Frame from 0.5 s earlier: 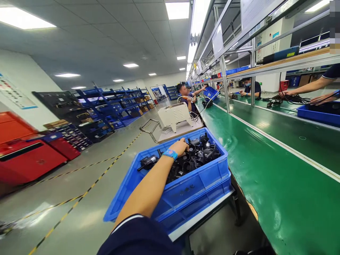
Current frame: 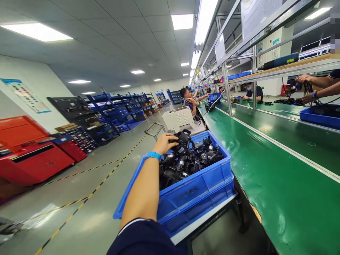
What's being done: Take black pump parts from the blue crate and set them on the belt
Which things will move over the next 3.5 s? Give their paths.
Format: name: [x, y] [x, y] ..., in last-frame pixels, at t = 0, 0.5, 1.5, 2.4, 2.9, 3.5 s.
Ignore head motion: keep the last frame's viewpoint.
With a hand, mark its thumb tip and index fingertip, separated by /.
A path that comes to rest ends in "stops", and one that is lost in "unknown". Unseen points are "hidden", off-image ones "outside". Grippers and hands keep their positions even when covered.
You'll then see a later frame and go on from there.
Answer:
black pump part: [182, 138] [241, 124] outside outside hidden hidden
black pump part: [181, 148] [243, 143] outside [331, 199] [323, 190] [338, 205]
left hand: [178, 144]/[178, 140] [238, 138]/[237, 130] outside outside/[328, 184] [333, 188]/[316, 178] outside/[331, 192]

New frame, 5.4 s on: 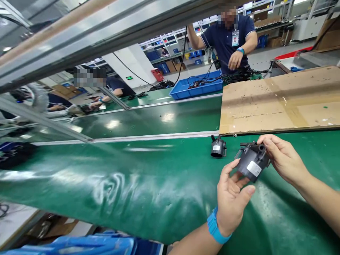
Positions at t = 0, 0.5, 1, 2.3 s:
black pump part: [253, 161] [275, 146] [305, 162] hidden
black pump part: [218, 147] [218, 147] [218, 146] [249, 189]
left hand: [251, 189]/[237, 162] [228, 161]/[219, 148] [223, 154]/[208, 141] [269, 236]/[246, 162]
right hand: [261, 143]/[255, 145] [281, 131]/[275, 135] [291, 126]/[284, 139] [251, 157]/[245, 167]

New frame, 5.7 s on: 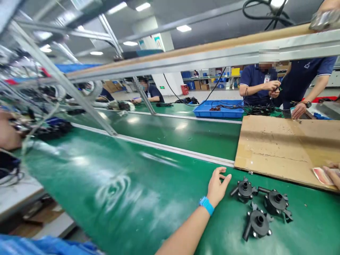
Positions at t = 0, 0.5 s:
red ID badge holder: [323, 176] outside
left hand: [228, 174]/[225, 169] [319, 250]/[298, 211]
right hand: [327, 172]/[329, 171] outside

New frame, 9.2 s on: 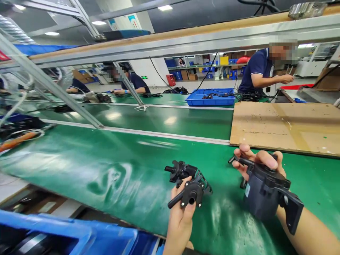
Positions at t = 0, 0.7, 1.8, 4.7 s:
black pump part: [267, 191] hidden [246, 166] hidden
black pump part: [191, 193] [201, 190] [198, 197] hidden
black pump part: [181, 171] [188, 173] [189, 180] [206, 224]
left hand: [191, 197]/[190, 180] [200, 195]/[197, 180] [191, 167]/[190, 162] [190, 187]/[192, 206]

